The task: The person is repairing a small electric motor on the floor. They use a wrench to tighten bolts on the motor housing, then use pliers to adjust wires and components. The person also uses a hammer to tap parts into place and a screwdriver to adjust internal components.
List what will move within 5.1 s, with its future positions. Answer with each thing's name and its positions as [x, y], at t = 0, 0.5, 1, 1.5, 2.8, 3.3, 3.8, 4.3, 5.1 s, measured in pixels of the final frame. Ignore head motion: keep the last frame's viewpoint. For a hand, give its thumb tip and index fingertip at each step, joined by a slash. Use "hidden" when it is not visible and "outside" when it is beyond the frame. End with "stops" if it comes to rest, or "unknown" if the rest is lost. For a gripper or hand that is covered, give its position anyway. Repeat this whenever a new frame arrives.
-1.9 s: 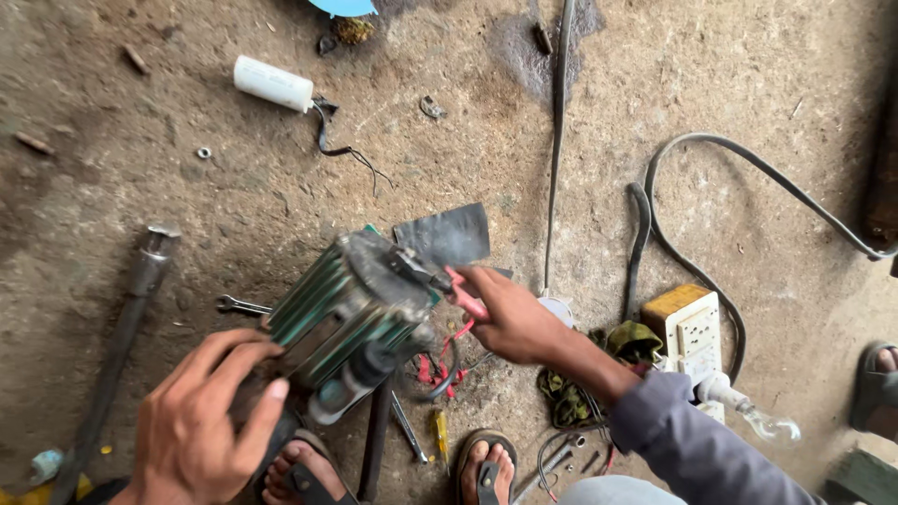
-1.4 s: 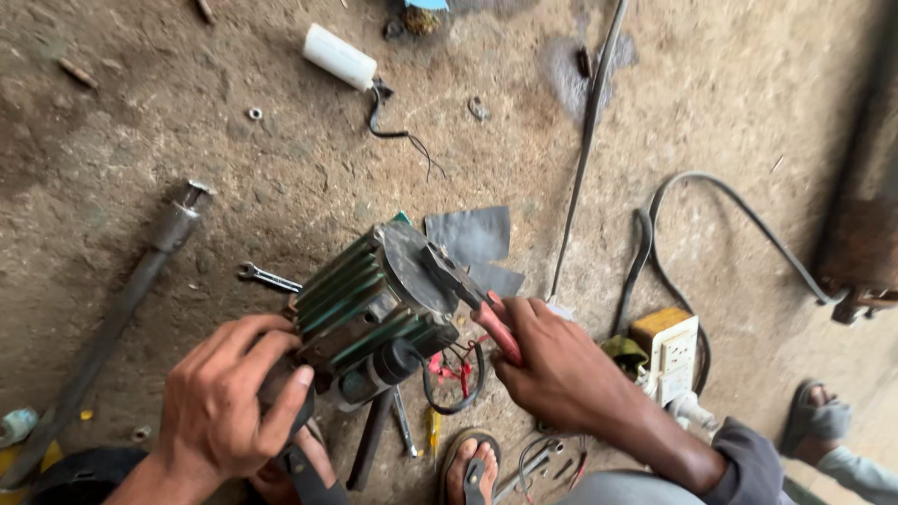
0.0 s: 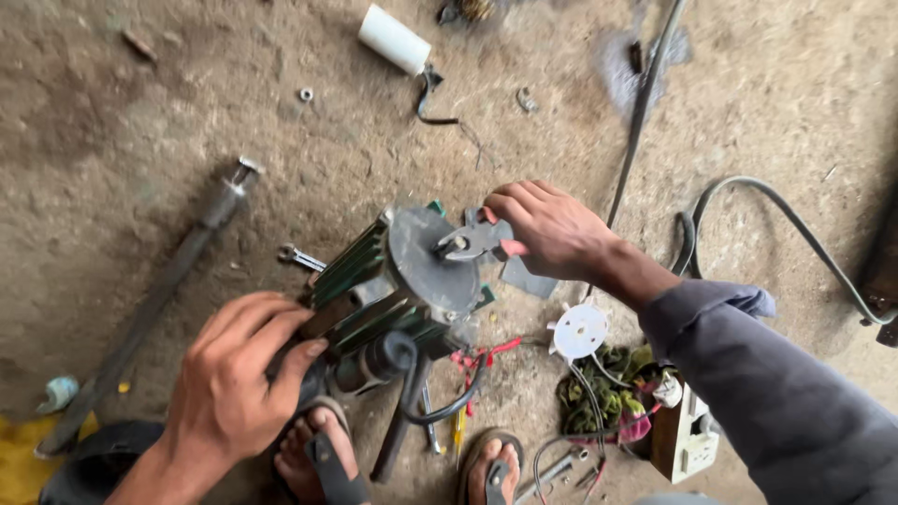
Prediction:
green finned electric pump motor: [386, 288] [400, 280] [411, 279] [409, 283] [431, 252] [435, 249] [429, 267] [447, 290] [371, 344]
red-handled pliers: [491, 240] [513, 281] [517, 252] [523, 260] [511, 243] [512, 236] [492, 247] [511, 339] [576, 420]
left hand: [309, 337]/[298, 308] [362, 336]/[338, 314] [363, 339]/[343, 315] [378, 328]/[351, 310] [417, 280]/[396, 254] [430, 268]/[397, 258] [456, 269]/[420, 243] [455, 313]/[419, 302] [403, 373]/[363, 360]
right hand: [490, 247]/[489, 201] [536, 341]/[541, 313] [531, 267]/[518, 236] [534, 283]/[524, 258] [544, 288]/[522, 246] [551, 312]/[541, 277] [528, 312]/[523, 282] [529, 409]/[561, 328] [577, 436]/[605, 412]

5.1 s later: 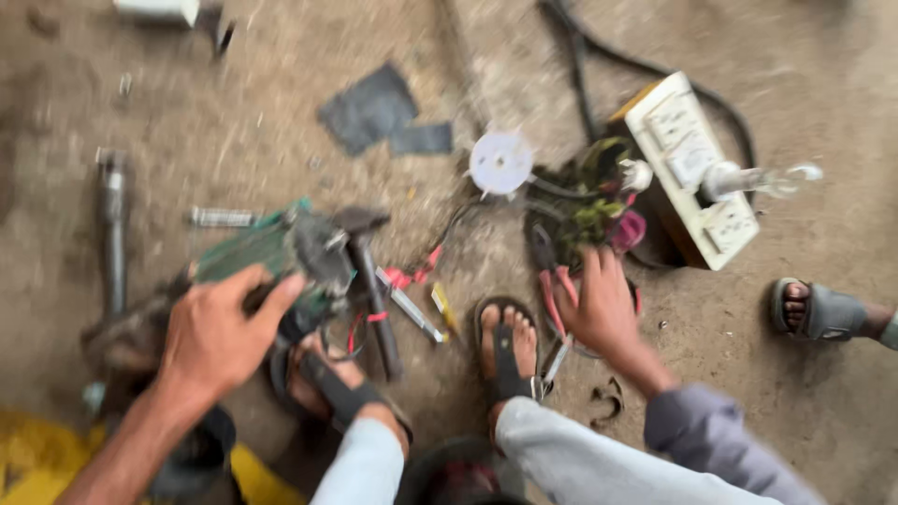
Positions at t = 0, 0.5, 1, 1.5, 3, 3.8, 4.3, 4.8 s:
green finned electric pump motor: [260, 274] [224, 306] [232, 287] [230, 306] [233, 301] [239, 289] [226, 295] [240, 298]
dark steel hammer: [368, 274] [368, 274] [384, 249] [444, 230] [422, 247] stops
thin lead wires with red tape: [460, 217] [454, 233] [493, 248] stops
left hand: [298, 285]/[272, 294] [297, 299]/[272, 309] [305, 304]/[280, 310] [324, 287]/[293, 304] [331, 273]/[300, 283] [331, 270]/[300, 282] [327, 266]/[297, 284] [335, 271]/[301, 290]
right hand: [550, 289]/[568, 254] [392, 283]/[405, 276] [378, 257]/[398, 242] [428, 237]/[450, 227] [397, 238]/[406, 223] [359, 246]/[365, 244] [371, 245]/[369, 244] [536, 260]/[561, 257]

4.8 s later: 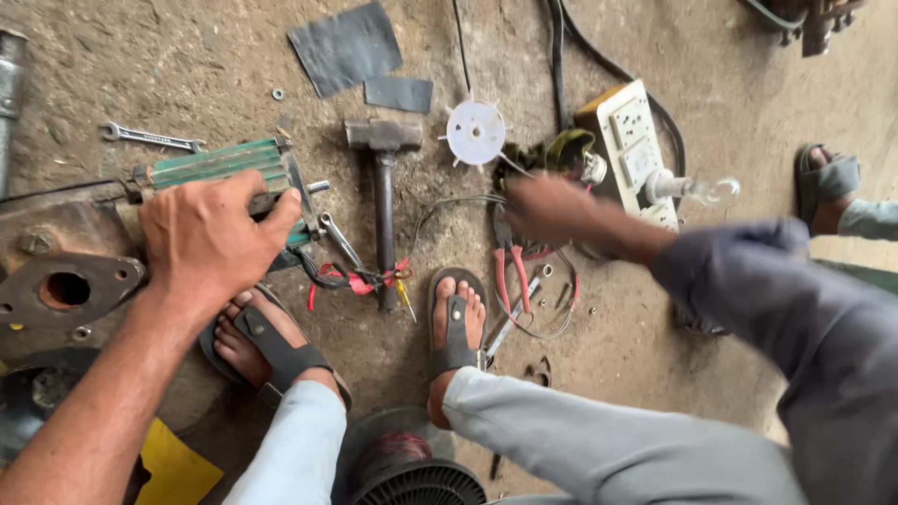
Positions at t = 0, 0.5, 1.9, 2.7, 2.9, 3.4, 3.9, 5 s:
red-handled pliers: [508, 257] [509, 243] [549, 242] [369, 230] [372, 227] [366, 224] [361, 231] [347, 231]
left hand: [292, 195]/[250, 212] [296, 191]/[253, 209] [293, 189]/[251, 203] [299, 187]/[265, 205] [303, 188]/[267, 203] [303, 188]/[264, 206] [300, 184]/[260, 206] [300, 187]/[256, 214]
right hand: [494, 218]/[518, 218] [503, 273]/[519, 257] [575, 285]/[549, 266] [383, 244]/[384, 244] [374, 254]/[376, 243] [361, 236]/[363, 231] [366, 275]/[363, 255] [359, 285]/[354, 256]

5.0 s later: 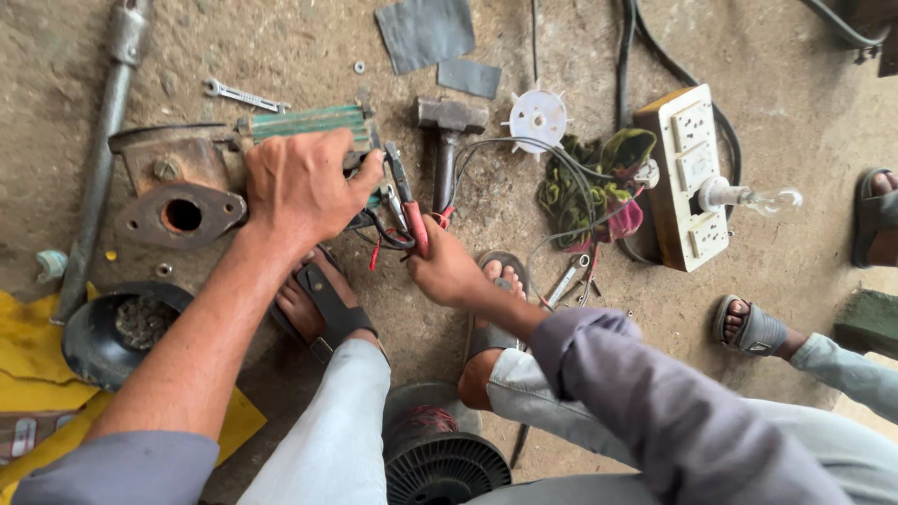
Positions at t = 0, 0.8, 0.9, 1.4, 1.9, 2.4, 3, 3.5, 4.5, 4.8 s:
green finned electric pump motor: [269, 166] [276, 156] [275, 159] [267, 160] [279, 165] [304, 180] [315, 249] [321, 250] [334, 270] [332, 272]
red-handled pliers: [408, 205] [414, 198] [422, 192] [407, 201] [510, 175] [529, 208] hidden hidden [523, 185] [523, 185]
long silver ring wrench: [394, 210] [394, 210] [394, 210] [394, 210] [394, 210] [394, 210] hidden hidden hidden [284, 148]
left hand: [378, 153]/[336, 174] [382, 150]/[342, 161] [379, 152]/[338, 170] [380, 158]/[338, 173] [197, 128]/[170, 109] [245, 161]/[203, 157] [286, 327]/[197, 298] [290, 327]/[157, 290] [291, 371]/[182, 334] [291, 374]/[181, 336]
right hand: [413, 258]/[411, 230] [418, 250]/[416, 223] [424, 240]/[422, 225] [414, 255]/[410, 212] [525, 218]/[520, 205] [505, 180]/[507, 167] [392, 168]/[404, 160] [403, 172]/[404, 171] [307, 154]/[321, 141] [285, 169]/[269, 162]

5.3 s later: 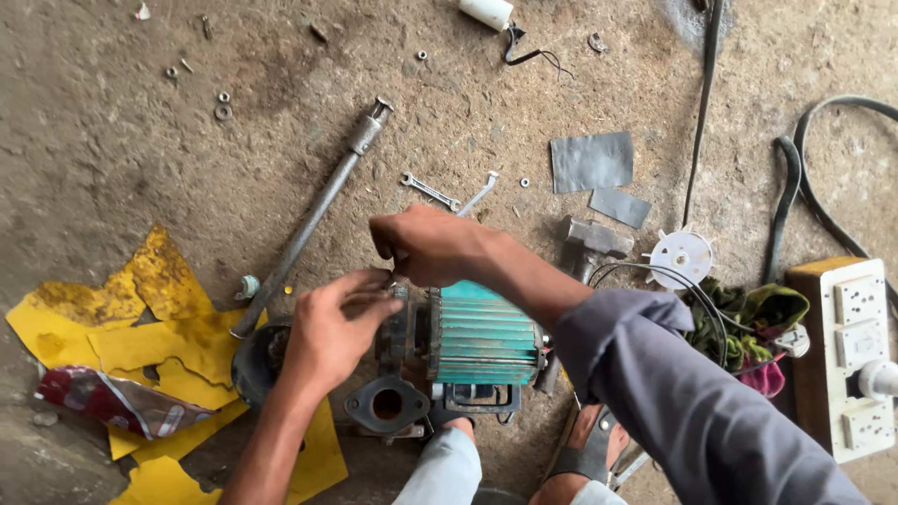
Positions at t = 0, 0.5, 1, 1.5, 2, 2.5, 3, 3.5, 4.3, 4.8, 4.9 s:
green finned electric pump motor: [457, 344] [457, 344] [457, 344] [457, 344] [457, 344] [453, 324] [458, 316] [465, 312] [474, 306] [470, 323] [472, 322]
long silver ring wrench: [449, 227] [405, 214] [405, 200] [397, 215] [403, 206] [397, 212] [392, 206] [393, 210] [383, 214] [394, 253] [395, 253]
left hand: [387, 303]/[380, 278] [370, 270]/[367, 257] [386, 266]/[379, 250] [371, 235]/[367, 231] [377, 252]/[377, 261] [381, 278]/[387, 276] [438, 332]/[398, 275] [449, 328]/[413, 273] [381, 314]/[383, 300] [432, 373]/[392, 327] [444, 376]/[397, 326]
right hand: [400, 267]/[394, 254] [449, 179]/[458, 187] [403, 162]/[411, 172] [413, 186]/[410, 151] [394, 197]/[394, 194] [396, 201]/[393, 206] [386, 201]/[395, 202] [385, 207]/[396, 202] [380, 208]/[387, 210] [386, 242]/[393, 245] [388, 240]/[396, 245]

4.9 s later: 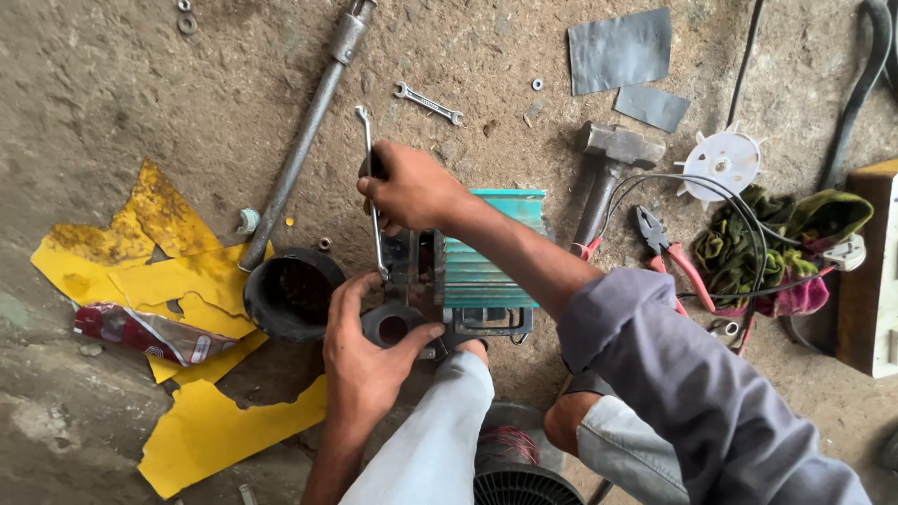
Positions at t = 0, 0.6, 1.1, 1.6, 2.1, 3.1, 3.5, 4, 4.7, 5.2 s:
green finned electric pump motor: [463, 267] [466, 263] [472, 260] [472, 260] [468, 260] [458, 263] [463, 260] [450, 277] stops
long silver ring wrench: [372, 194] [376, 187] [354, 223] [342, 246] [334, 261] [364, 192] [351, 192] [354, 196] [467, 134] [467, 134]
left hand: [433, 328]/[378, 278] [411, 295]/[384, 275] [398, 292]/[380, 280] [398, 298]/[375, 283] [397, 297]/[371, 284] [390, 293]/[376, 280] [386, 295]/[377, 279] [391, 284]/[361, 265] [389, 255]/[375, 233] [396, 259]/[382, 243]
right hand: [362, 180]/[374, 183] [364, 181]/[372, 179] [355, 246]/[358, 223] [346, 272]/[353, 243] [346, 283]/[354, 253] [350, 179]/[361, 184] [346, 197]/[358, 186] [349, 198]/[354, 190] [547, 280]/[537, 284] [569, 281]/[552, 263]

